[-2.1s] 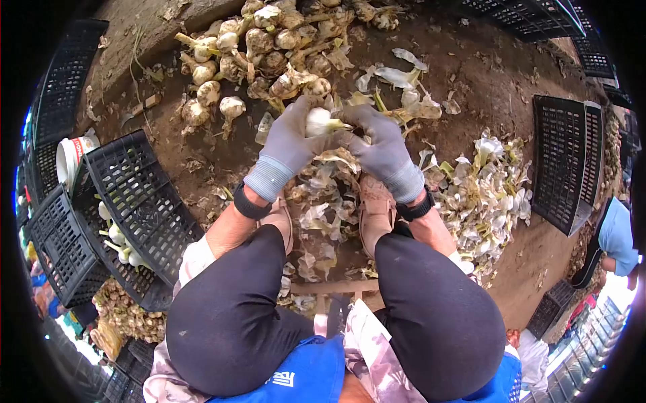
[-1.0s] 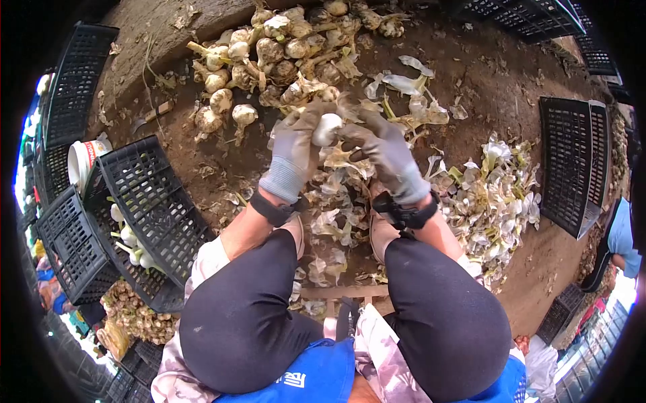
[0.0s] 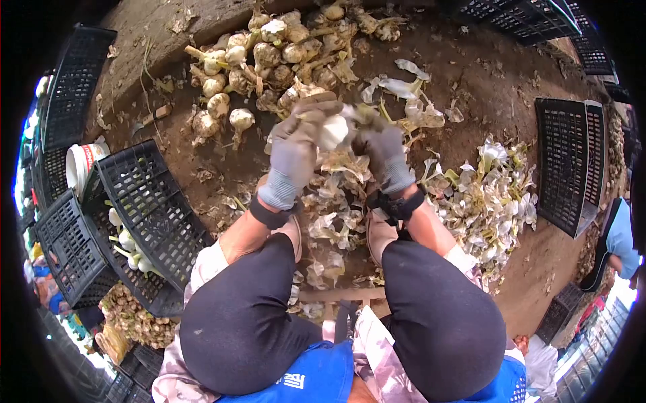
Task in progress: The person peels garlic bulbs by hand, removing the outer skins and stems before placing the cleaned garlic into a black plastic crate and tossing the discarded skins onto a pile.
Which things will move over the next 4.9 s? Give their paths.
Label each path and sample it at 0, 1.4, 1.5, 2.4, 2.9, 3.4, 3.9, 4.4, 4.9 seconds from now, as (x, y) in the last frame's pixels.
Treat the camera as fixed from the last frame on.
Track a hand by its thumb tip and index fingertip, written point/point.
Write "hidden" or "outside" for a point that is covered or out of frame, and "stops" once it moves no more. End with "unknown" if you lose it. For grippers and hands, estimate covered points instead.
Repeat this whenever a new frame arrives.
large garlic bulb with stem: (291, 98) (284, 97) (287, 108) (318, 123) (317, 130) (310, 134) (318, 129) (309, 137) (304, 138)
garlic bulb with thick green stem: hidden (326, 99) (338, 105) stops
left hand: (321, 117)/(331, 109) (286, 104)/(275, 82) (274, 101)/(288, 94) (304, 115)/(312, 107) (314, 139)/(301, 111) (277, 112)/(317, 124) (338, 147)/(305, 98) (312, 122)/(310, 113) (284, 114)/(310, 113)
right hand: (351, 135)/(352, 118) (372, 44)/(369, 30) (351, 103)/(351, 86) (349, 109)/(341, 105) (346, 121)/(338, 120) (347, 129)/(336, 124) (344, 147)/(337, 139) (336, 149)/(330, 142) (375, 130)/(369, 91)

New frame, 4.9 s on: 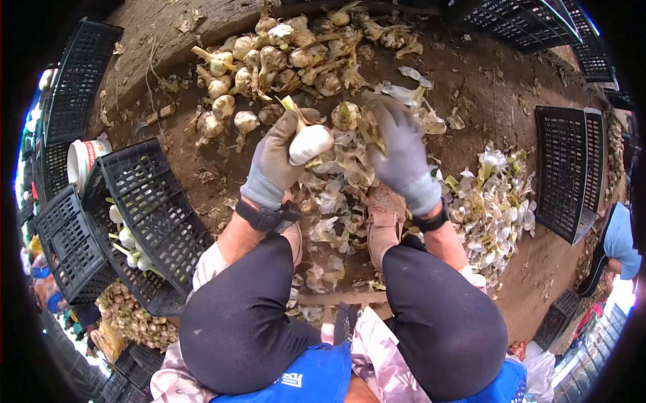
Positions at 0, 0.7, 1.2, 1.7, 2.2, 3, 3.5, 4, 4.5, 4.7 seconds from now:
large garlic bulb with stem: (310, 142) (321, 144) (324, 139) (299, 144) (318, 144) (291, 128) (356, 125) (319, 45) hidden hidden
small dirty garlic bulb: (270, 114) (270, 114) (270, 114) (270, 114) (270, 114) (270, 114) (270, 114) (270, 114) (268, 124) (267, 130)
left hand: (290, 117)/(316, 117) (315, 124)/(324, 119) (320, 123)/(321, 112) (299, 126)/(309, 119) (316, 124)/(323, 115) (277, 113)/(293, 104) (303, 132)/(309, 141) (292, 139)/(309, 135) (94, 218)/(89, 215) (172, 163)/(158, 139)
right hand: (378, 135)/(374, 97) (334, 135)/(340, 114) (345, 138)/(346, 116) (343, 169)/(345, 151) (341, 145)/(336, 131) (335, 230)/(323, 225) (355, 126)/(352, 102) (314, 52)/(314, 25) (274, 121)/(264, 108) (272, 139)/(262, 113)

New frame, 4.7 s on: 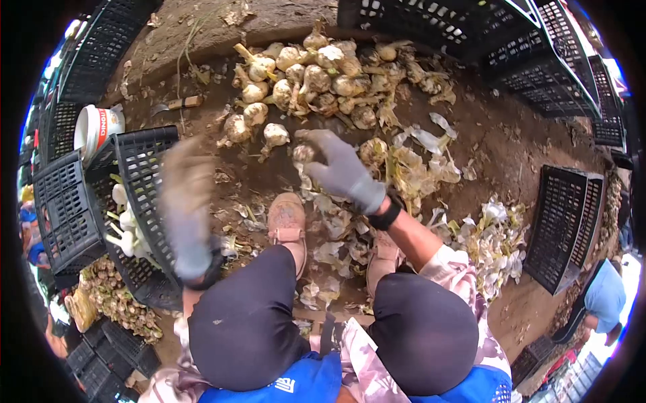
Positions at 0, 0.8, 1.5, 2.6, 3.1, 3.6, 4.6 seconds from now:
small dirty garlic bulb: (304, 154) (374, 175) (365, 172) (362, 178) (375, 189) outside hidden
garlic bulb with thick green stem: (373, 152) (373, 152) (373, 152) (373, 152) (373, 152) (382, 148) (402, 139)
left hand: (207, 170)/(194, 140) (364, 164)/(373, 158) (361, 172)/(358, 154) (349, 155)/(364, 172) (376, 181)/(380, 175) (357, 151)/(363, 139) (392, 148)/(396, 129)
right hand: (309, 165)/(302, 136) (415, 179)/(412, 155) (388, 179)/(382, 167) (386, 177)/(381, 163) (390, 188)/(386, 175) outside (493, 236)/(495, 217)

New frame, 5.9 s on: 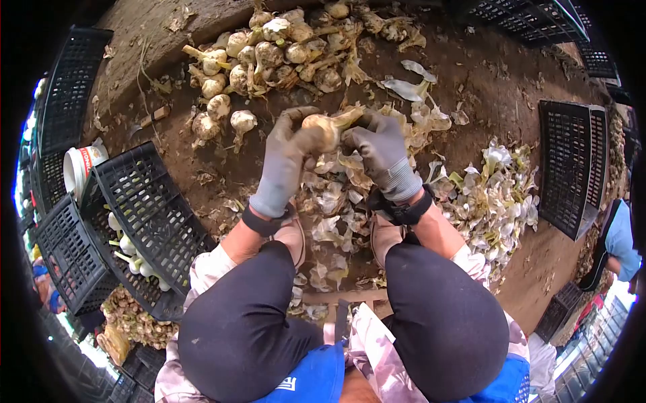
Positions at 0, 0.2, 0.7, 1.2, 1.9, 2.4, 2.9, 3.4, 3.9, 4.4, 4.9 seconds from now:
left hand: (320, 131)/(315, 113) (295, 117)/(326, 130) (320, 130)/(307, 99) (291, 114)/(317, 113) (311, 116)/(321, 109) (302, 116)/(307, 106) (294, 114)/(304, 105) (292, 112)/(307, 102) (301, 115)/(312, 107) (326, 124)/(318, 110) (308, 120)/(317, 114)
right hand: (345, 132)/(339, 124) (351, 133)/(343, 117) (355, 143)/(344, 135) (341, 153)/(333, 139) (345, 125)/(339, 113) (348, 128)/(340, 114) (364, 126)/(363, 107) (364, 117)/(362, 101) (346, 133)/(340, 111) (337, 131)/(341, 104) (347, 129)/(344, 107)

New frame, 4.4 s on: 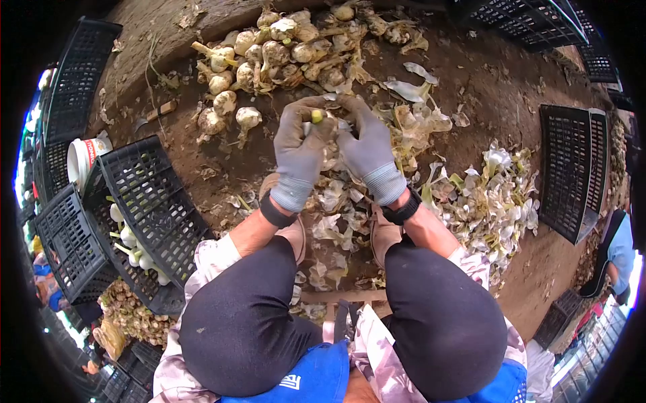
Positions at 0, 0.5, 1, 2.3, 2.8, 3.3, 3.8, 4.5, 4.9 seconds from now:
garlic bulb with thick green stem: (321, 128) (321, 129) (324, 132) (301, 113) (293, 106) (253, 166) hidden hidden hidden
small garlic bulb with long stem: (332, 78) (332, 78) (332, 78) (332, 78) (332, 78) (332, 78) (331, 85) (325, 129) (320, 132)
left hand: (329, 119)/(322, 106) (312, 115)/(321, 109) (326, 129)/(334, 122) (304, 110)/(306, 106) (268, 94)/(279, 87) (254, 148)/(266, 142) (150, 157)/(161, 139) (334, 135)/(323, 110) (333, 139)/(313, 113)
right hand: (339, 128)/(344, 102) (350, 126)/(347, 105) (340, 128)/(343, 107) (321, 120)/(316, 119) (326, 151)/(323, 148) (395, 130)/(392, 121) (324, 92)/(331, 69) (343, 119)/(339, 116) (342, 132)/(337, 128)

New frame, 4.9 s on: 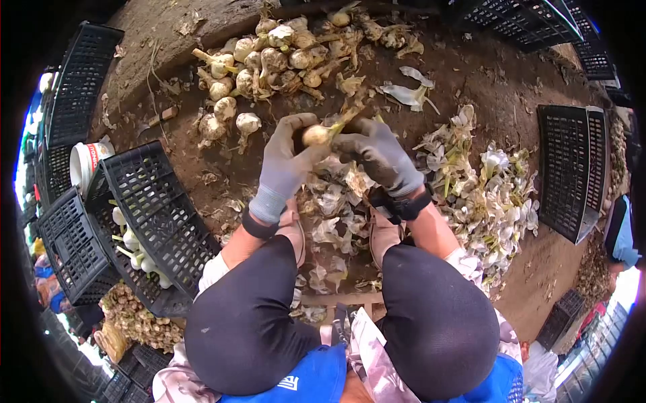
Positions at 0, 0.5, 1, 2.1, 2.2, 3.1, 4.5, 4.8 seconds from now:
small garlic bulb with long stem: (317, 136) (319, 139) (320, 133) (320, 146) (320, 145) (292, 137) (316, 140) (318, 137)
left hand: (328, 143)/(310, 118) (299, 119)/(314, 119) (296, 121)/(299, 104) (306, 124)/(322, 123) (308, 126)/(322, 122) (272, 119)/(287, 113) (302, 118)/(319, 113) (305, 119)/(320, 111)
right hand: (338, 136)/(333, 132) (334, 144)/(331, 141) (343, 135)/(337, 130) (339, 136)/(341, 116) (335, 135)/(340, 120) (344, 141)/(336, 118) (330, 133)/(333, 122) (330, 140)/(338, 114)

